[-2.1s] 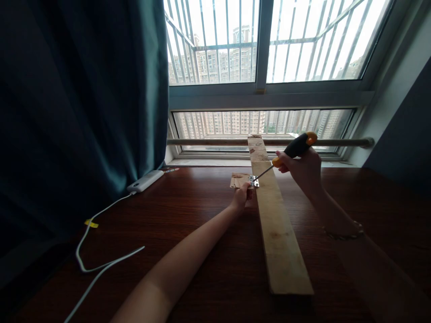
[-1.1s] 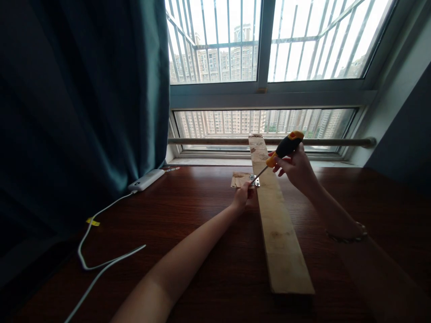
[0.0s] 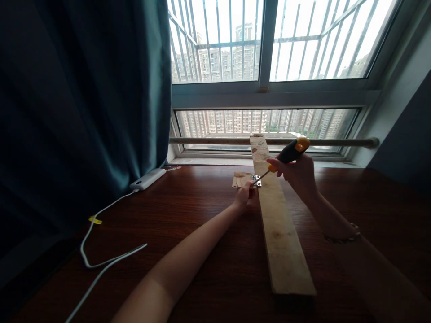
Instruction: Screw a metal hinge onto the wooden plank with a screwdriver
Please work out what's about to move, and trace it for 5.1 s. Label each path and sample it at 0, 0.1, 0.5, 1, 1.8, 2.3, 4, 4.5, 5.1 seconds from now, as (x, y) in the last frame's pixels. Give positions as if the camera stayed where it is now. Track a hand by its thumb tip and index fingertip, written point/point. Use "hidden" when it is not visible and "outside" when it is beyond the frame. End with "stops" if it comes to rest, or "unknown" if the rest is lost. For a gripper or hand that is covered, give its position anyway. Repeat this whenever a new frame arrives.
black and yellow screwdriver: (281, 160) (281, 160) (280, 159) (282, 158) (288, 155) (285, 155) hidden (302, 194) (302, 194)
right hand: (269, 160)/(277, 162) (269, 159)/(276, 162) (269, 164)/(276, 161) (270, 159)/(279, 156) (278, 152)/(285, 156) (274, 156)/(280, 157) unknown

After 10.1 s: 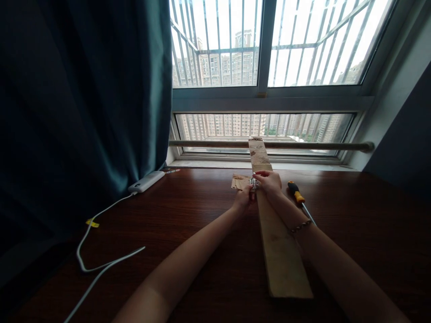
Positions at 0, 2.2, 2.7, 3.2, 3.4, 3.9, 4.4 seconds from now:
small wooden block: (240, 182) (169, 198) stops
small metal screw: (254, 174) (249, 181) (240, 190) (233, 184) hidden hidden hidden
left hand: (253, 185)/(253, 193) (199, 189)/(198, 184) (241, 197)/(242, 195) (238, 188)/(237, 190) (241, 191)/(240, 191) (242, 196)/(242, 196) (196, 190)/(196, 190)
right hand: (254, 174)/(255, 174) (250, 176)/(252, 179) (240, 190)/(242, 188) (242, 186)/(245, 182) (237, 189)/(239, 184) (235, 192)/(236, 191) (234, 195)/(232, 195)

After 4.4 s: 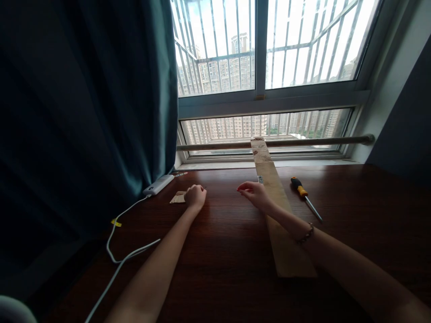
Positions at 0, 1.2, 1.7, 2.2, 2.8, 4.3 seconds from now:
black and yellow screwdriver: (303, 193) (303, 193) (303, 193) (306, 193) (292, 151) (280, 153)
left hand: (204, 189)/(204, 190) (194, 191)/(195, 192) (237, 198)/(239, 192) (251, 176)/(257, 181) (261, 177)/(262, 181) unknown
right hand: (239, 191)/(238, 191) (238, 195)/(235, 197) (291, 171)/(297, 171) (298, 191)/(300, 189) (288, 147)/(292, 151) (272, 160)/(279, 152)

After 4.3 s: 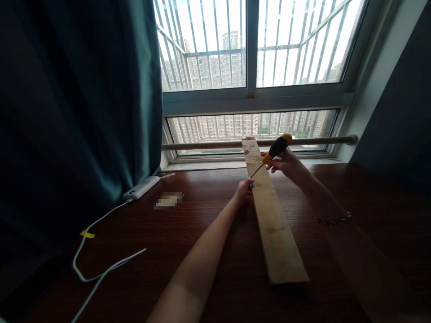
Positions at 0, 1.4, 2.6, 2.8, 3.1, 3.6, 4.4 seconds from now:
right hand: (263, 161)/(270, 152) (271, 152)/(276, 157) (263, 158)/(269, 158) (264, 159)/(271, 155) stops

